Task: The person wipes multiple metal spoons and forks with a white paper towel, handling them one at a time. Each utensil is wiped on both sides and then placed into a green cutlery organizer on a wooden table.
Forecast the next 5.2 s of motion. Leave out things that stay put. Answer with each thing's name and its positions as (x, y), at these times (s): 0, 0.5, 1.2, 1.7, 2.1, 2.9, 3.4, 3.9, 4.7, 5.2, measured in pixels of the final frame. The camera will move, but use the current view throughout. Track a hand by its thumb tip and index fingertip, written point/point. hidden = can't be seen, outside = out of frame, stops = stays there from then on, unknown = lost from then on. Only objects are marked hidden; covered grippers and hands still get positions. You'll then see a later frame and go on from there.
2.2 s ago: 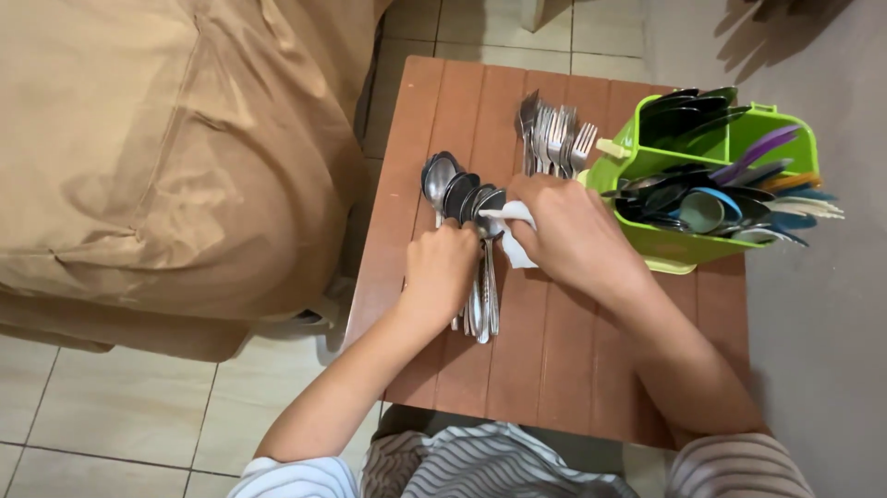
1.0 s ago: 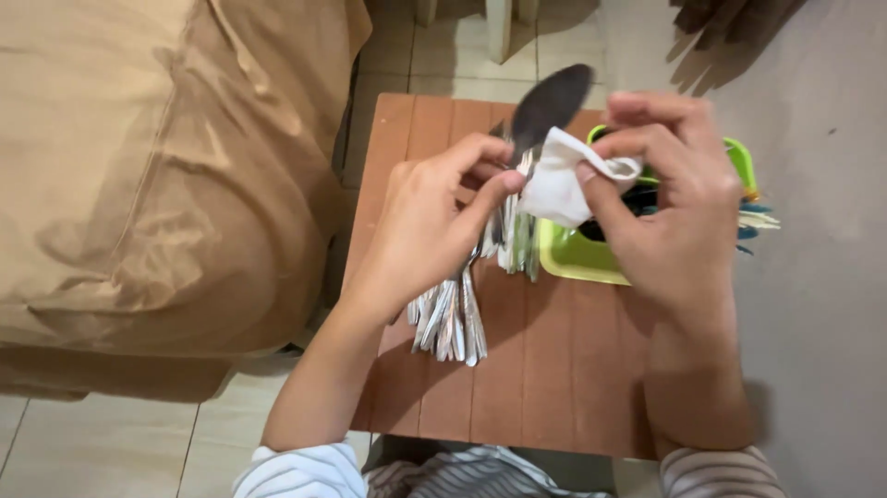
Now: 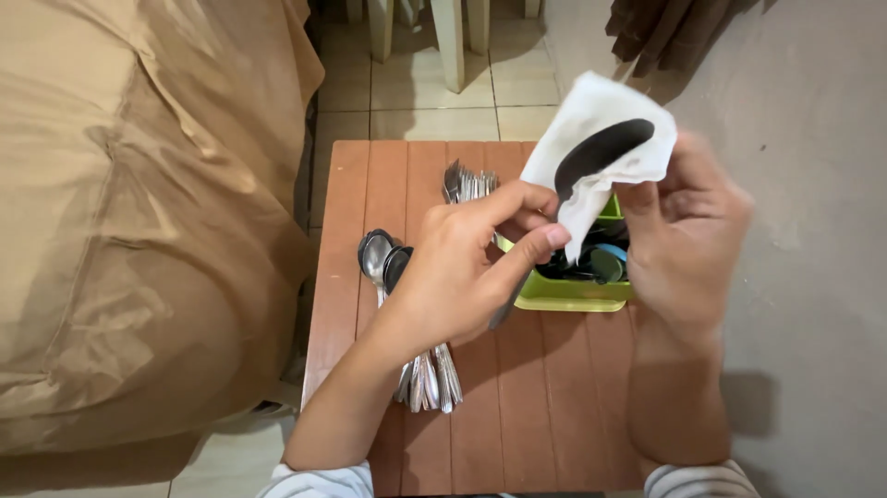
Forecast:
white paper towel: (604, 138) (652, 150) (638, 153) (655, 150) (624, 163) (652, 151) (624, 166) (608, 173) (660, 148) (658, 150)
dark metal spoon: (554, 219) (577, 238) (575, 234) (580, 236) (564, 232) (574, 245) (556, 227) (551, 223) (579, 235) (576, 236)
left hand: (561, 233)/(556, 224) (578, 261)/(567, 256) (578, 251)/(561, 248) (582, 253)/(564, 251) (580, 250)/(557, 246) (577, 263)/(559, 264) (558, 242)/(546, 242) (561, 244)/(550, 238) (579, 255)/(563, 253) (579, 253)/(560, 253)
right hand: (629, 169)/(624, 150) (632, 141)/(655, 133) (609, 155)/(628, 151) (626, 153)/(645, 153) (592, 165)/(621, 144) (623, 151)/(645, 151) (591, 177)/(606, 151) (572, 185)/(593, 151) (624, 152)/(637, 157) (627, 148)/(646, 152)

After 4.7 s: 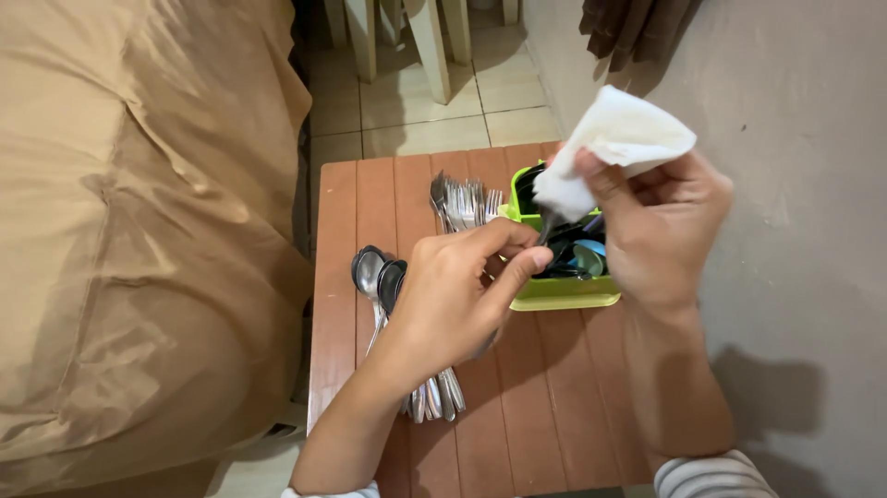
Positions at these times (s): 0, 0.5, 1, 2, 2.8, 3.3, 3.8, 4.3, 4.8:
white paper towel: (614, 144) (614, 146) (622, 146) (522, 234) (564, 223) (552, 226) (534, 233) (519, 233) (511, 224)
dark metal spoon: (545, 235) (543, 237) (548, 239) (510, 224) (474, 196) (472, 196) (495, 221) (465, 211) (479, 219)
left hand: (545, 254)/(534, 254) (546, 253)/(531, 254) (546, 255)/(533, 256) (481, 216)/(486, 204) (398, 174)/(393, 160) (396, 168)/(394, 154) (459, 200)/(457, 193) (412, 172)/(369, 129) (458, 182)/(422, 124)
right hand: (579, 152)/(595, 155) (584, 147)/(604, 149) (594, 147)/(618, 153) (517, 225)/(505, 215) (572, 215)/(555, 216) (552, 213)/(547, 235) (512, 238)/(515, 236) (508, 232)/(504, 240) (495, 225)/(495, 229)

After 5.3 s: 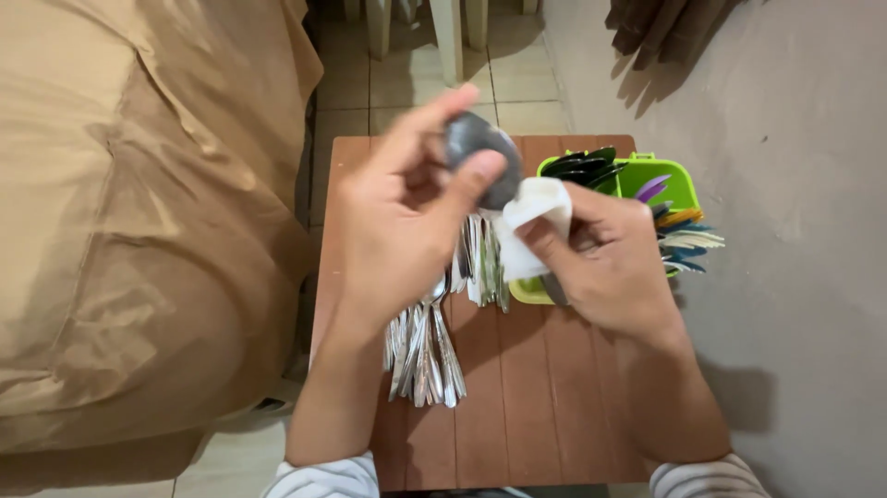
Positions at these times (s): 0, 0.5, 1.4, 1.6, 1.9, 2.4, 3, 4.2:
white paper towel: (534, 221) (533, 218) (512, 242) (533, 239) (535, 228) (536, 219) (593, 182) (637, 162)
dark metal spoon: (514, 214) (523, 218) (484, 210) (522, 237) (516, 230) (527, 242) (554, 222) (578, 231)
left hand: (492, 163)/(471, 95) (506, 167)/(486, 105) (455, 152)/(440, 89) (506, 175)/(509, 113) (496, 178)/(508, 106) (515, 183)/(520, 146) (568, 242)/(531, 134) (583, 254)/(568, 272)
right hand: (514, 221)/(515, 227) (514, 215)/(516, 219) (501, 253)/(490, 233) (525, 241)/(515, 235) (521, 242)/(513, 235) (519, 215)/(517, 207) (566, 183)/(574, 190) (602, 169)/(607, 161)

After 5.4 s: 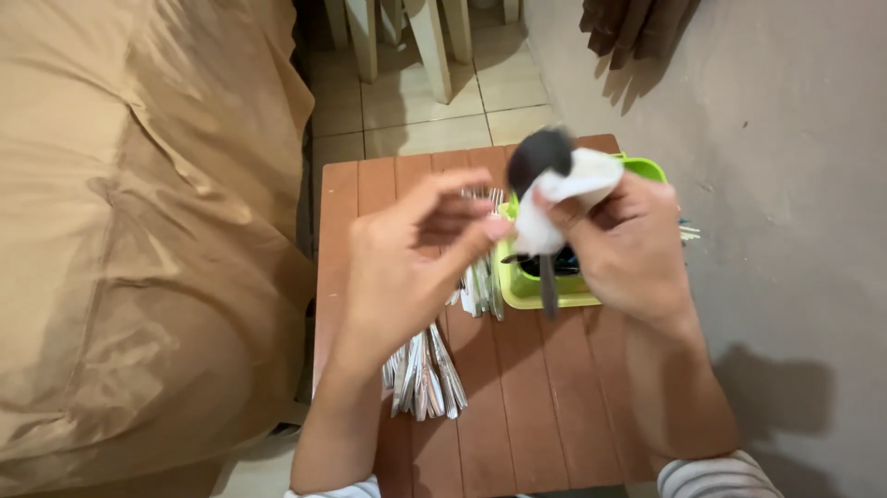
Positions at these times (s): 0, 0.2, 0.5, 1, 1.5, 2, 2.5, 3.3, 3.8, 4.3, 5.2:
white paper towel: (565, 194) (517, 221) (512, 227) (573, 214) (634, 172) (634, 169) (636, 168) (584, 193) (449, 273) (436, 289) (564, 194)
dark metal spoon: (543, 219) (512, 246) (490, 236) (427, 169) (498, 145) (536, 176) (543, 179) (528, 183) hidden hidden hidden
left hand: (506, 232)/(494, 181) (459, 202)/(464, 172) (458, 196)/(452, 169) (351, 142)/(299, 116) (464, 129)/(474, 117) (499, 176)/(548, 167) (531, 175)/(531, 174) (522, 193)/(526, 163) (437, 318)/(418, 296) (416, 331)/(411, 302) (504, 239)/(503, 244)
right hand: (537, 200)/(540, 182) (500, 222)/(495, 218) (492, 237)/(494, 223) (567, 227)/(555, 228) (615, 179)/(616, 155) (617, 172)/(614, 170) (617, 172)/(619, 168) (576, 197)/(571, 193) (454, 284)/(449, 269) (434, 282)/(418, 272) (529, 230)/(573, 167)

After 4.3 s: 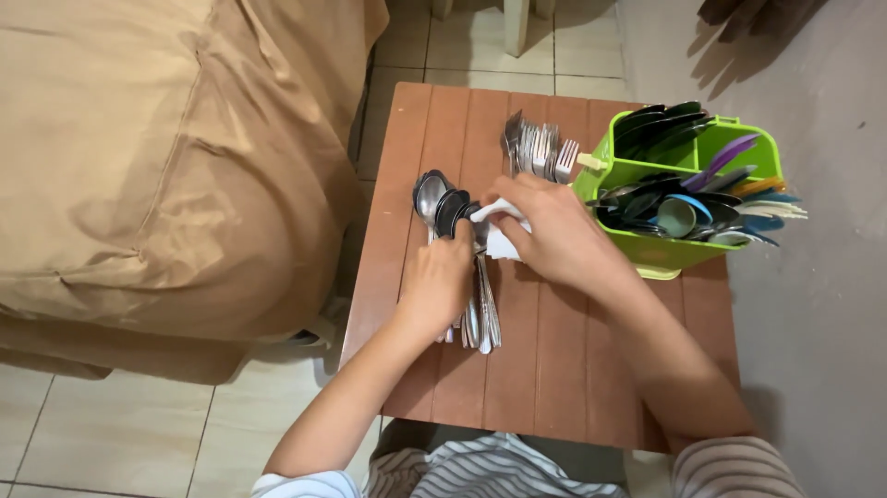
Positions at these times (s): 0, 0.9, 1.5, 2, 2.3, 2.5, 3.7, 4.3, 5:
white paper towel: (502, 227) (698, 135) (687, 103) (733, 87) (723, 95) (754, 101) (705, 104) stops
metal spoon: hidden (620, 157) (649, 147) (661, 164) (657, 166) (677, 167) (642, 169) (639, 152) (637, 148)
left hand: (461, 270)/(462, 241) (628, 166)/(613, 178) (646, 161)/(638, 176) (663, 173)/(654, 191) (668, 172)/(648, 199) (682, 178)/(640, 218) (653, 180)/(629, 203) (640, 166)/(625, 181) (641, 165)/(628, 178)
right hand: (501, 220)/(487, 206) (646, 168)/(718, 106) (665, 103)/(636, 112) (709, 87)/(691, 80) (711, 78)/(707, 80) (761, 77)/(744, 112) (691, 91)/(704, 75) (674, 103)/(676, 87) (687, 103)/(687, 61)

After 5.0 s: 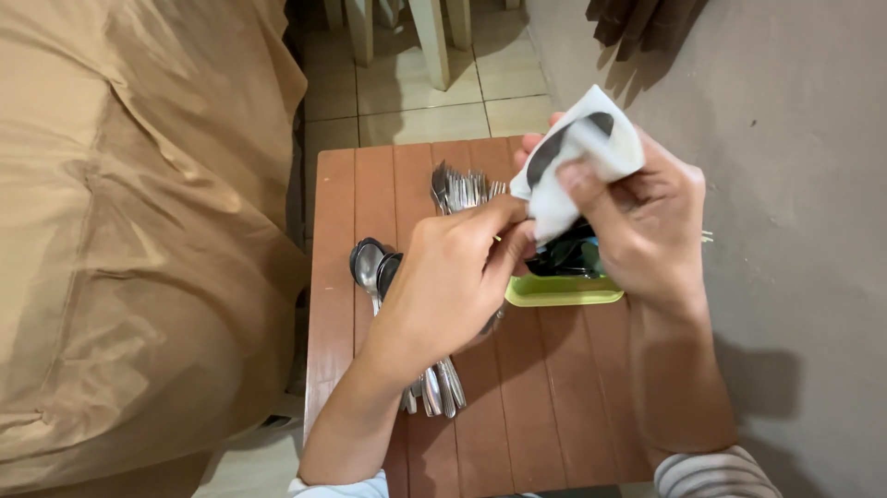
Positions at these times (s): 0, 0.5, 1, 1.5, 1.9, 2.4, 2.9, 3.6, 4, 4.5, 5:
white paper towel: (577, 160) (580, 161) (592, 168) (610, 155) (593, 161) (609, 152) (663, 125) (632, 133) (624, 147) (669, 155) (623, 158)
metal spoon: (528, 210) (534, 211) (538, 222) (556, 230) (546, 232) (554, 228) (569, 226) (558, 207) (557, 219) (590, 241) (596, 181)
left hand: (533, 227)/(528, 238) (535, 226)/(527, 244) (545, 240)/(541, 254) (559, 241)/(547, 265) (560, 241)/(548, 262) (558, 238)/(535, 272) (560, 250)/(573, 249) (542, 222)/(546, 212) (543, 234)/(543, 223) (564, 265)/(576, 273) (547, 238)/(536, 178)
right hand: (559, 166)/(553, 125) (568, 166)/(564, 116) (562, 169)/(571, 157) (611, 138)/(597, 157) (565, 166)/(573, 143) (588, 148)/(593, 125) (676, 126)/(627, 109) (634, 134)/(617, 123) (627, 145)/(619, 129) (675, 181)/(619, 126) (608, 158)/(589, 161)

